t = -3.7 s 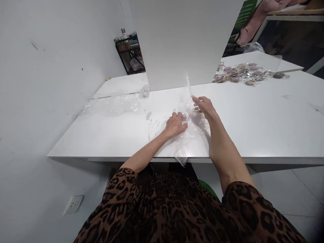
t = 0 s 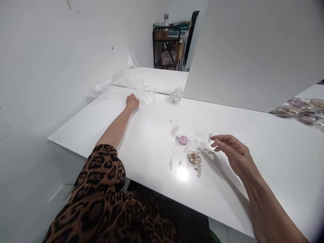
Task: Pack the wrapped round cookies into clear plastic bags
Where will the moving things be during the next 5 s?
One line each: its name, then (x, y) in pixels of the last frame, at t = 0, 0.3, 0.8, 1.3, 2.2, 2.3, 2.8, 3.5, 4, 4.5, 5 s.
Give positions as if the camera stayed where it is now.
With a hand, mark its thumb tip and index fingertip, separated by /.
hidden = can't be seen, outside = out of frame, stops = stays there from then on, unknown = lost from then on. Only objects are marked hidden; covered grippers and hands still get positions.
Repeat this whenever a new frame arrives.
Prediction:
clear plastic bag: (176, 96) (176, 96) (177, 97) (212, 129) (225, 152) (220, 151) (206, 142) (207, 144) (220, 120) (244, 90) (286, 87)
wrapped dark brown cookie: hidden hidden hidden hidden hidden hidden (201, 140) (213, 143) (235, 152) (215, 139) (207, 145)
left hand: (139, 100)/(134, 95) (154, 94)/(147, 83) (177, 100)/(176, 96) (199, 123)/(194, 127) (214, 154)/(218, 133) (216, 156)/(215, 133) (188, 117)/(194, 127) (183, 111)/(184, 123) (175, 107)/(179, 115) (179, 112)/(181, 113) (201, 129)/(191, 129)

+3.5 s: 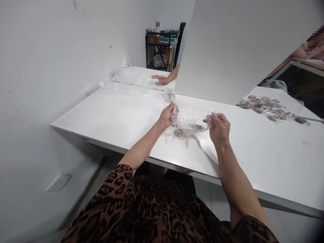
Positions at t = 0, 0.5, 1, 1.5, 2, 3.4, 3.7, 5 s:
clear plastic bag: (191, 119) (197, 101) (207, 77) (224, 74) (236, 84) (129, 79) (129, 79) hidden
wrapped golden cookie: (179, 133) (179, 133) (179, 133) (179, 133) (179, 133) (179, 133) (179, 133) (218, 141)
wrapped dark brown cookie: (197, 128) (212, 132) (197, 121) (192, 126) (189, 111) (189, 111) (190, 111) (224, 139)
left hand: (174, 99)/(175, 107) (169, 96)/(172, 101) (171, 99)/(172, 102) (187, 110)/(181, 112) (190, 75)/(183, 81) (162, 95)/(158, 93) (184, 128)/(184, 121) (175, 123)/(173, 117)
right hand: (212, 113)/(213, 117) (234, 92)/(235, 96) (247, 59)/(236, 64) (262, 54)/(256, 59) (292, 74)/(294, 78) (193, 108)/(196, 107) (187, 113)/(189, 110) (222, 137)/(221, 136)

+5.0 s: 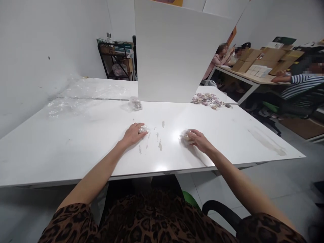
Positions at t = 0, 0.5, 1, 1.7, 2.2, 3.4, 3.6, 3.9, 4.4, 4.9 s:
clear plastic bag: (135, 104) (135, 104) (135, 104) (135, 104) (135, 104) (135, 104) (135, 104) (135, 104) (135, 104) (154, 122)
wrapped pink cookie: (143, 130) (144, 131) (154, 134) (149, 131) (157, 132) hidden hidden hidden hidden hidden
left hand: (146, 132)/(144, 126) (148, 133)/(145, 125) (153, 139)/(155, 126) (148, 134)/(143, 122) (148, 127)/(146, 124) (160, 136)/(159, 133) (150, 129)/(151, 127) (135, 114)/(137, 111) (139, 107)/(132, 105) (152, 127)/(149, 122)

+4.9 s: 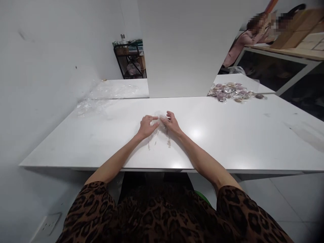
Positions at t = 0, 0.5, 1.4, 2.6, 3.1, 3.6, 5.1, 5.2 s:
clear plastic bag: (161, 119) (161, 121) (159, 121) (157, 120) (159, 122) (161, 124) (151, 93) (153, 99)
left hand: (159, 125)/(157, 119) (158, 115)/(155, 119) (150, 112)/(155, 115) (154, 113)/(156, 114) (132, 96)/(140, 95) (155, 106)/(157, 110) (153, 64)/(152, 62) (159, 69)/(157, 67)
right hand: (160, 119)/(164, 113) (164, 115)/(165, 115) (164, 116)/(173, 120) (160, 119)/(163, 115) unknown

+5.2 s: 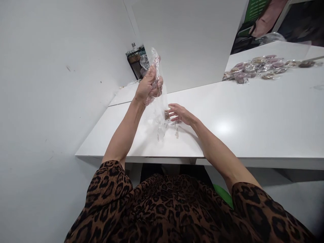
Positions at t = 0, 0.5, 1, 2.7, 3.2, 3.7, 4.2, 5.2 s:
clear plastic bag: (157, 93) (145, 91) (154, 108) (130, 94) (130, 94) (130, 94) (130, 94) hidden
clear plastic bag: hidden hidden hidden (150, 96) (151, 99) (146, 121) (152, 125) (155, 128)
wrapped brown cookie: (167, 114) (180, 110) hidden hidden hidden (186, 117) stops
wrapped golden cookie: hidden hidden hidden hidden hidden hidden (157, 125) (151, 130)
left hand: (154, 65)/(155, 63) (131, 66)/(138, 53) (144, 86)/(152, 78) (144, 96)/(144, 95) (142, 103)/(144, 101) (123, 128)/(124, 131) (148, 123)/(145, 121) (133, 118)/(145, 120)
right hand: (169, 108)/(168, 107) (180, 106)/(177, 104) (170, 108)/(172, 100) (171, 107)/(172, 106) (171, 107)/(172, 106) (158, 116)/(161, 113) (154, 115)/(156, 116) (172, 117)/(174, 112)

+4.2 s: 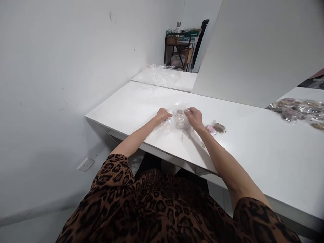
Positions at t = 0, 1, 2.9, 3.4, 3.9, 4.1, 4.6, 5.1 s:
clear plastic bag: (177, 119) (188, 126) (270, 90) (194, 135) (159, 97) (146, 83) stops
wrapped brown cookie: (219, 128) (219, 128) (219, 128) (219, 128) (219, 128) (219, 128) (223, 128) (212, 128)
wrapped golden cookie: (180, 122) (175, 125) hidden hidden (198, 134) (198, 134) (201, 133) (198, 126)
left hand: (174, 116)/(170, 112) (163, 105)/(175, 112) (255, 51)/(281, 76) (206, 120)/(205, 122) unknown
right hand: (185, 111)/(186, 113) (213, 123)/(215, 119) (218, 125)/(241, 104) (210, 121)/(210, 115) (224, 119)/(228, 116) (224, 124)/(227, 122) (217, 127)/(222, 122) (205, 130)/(207, 124)

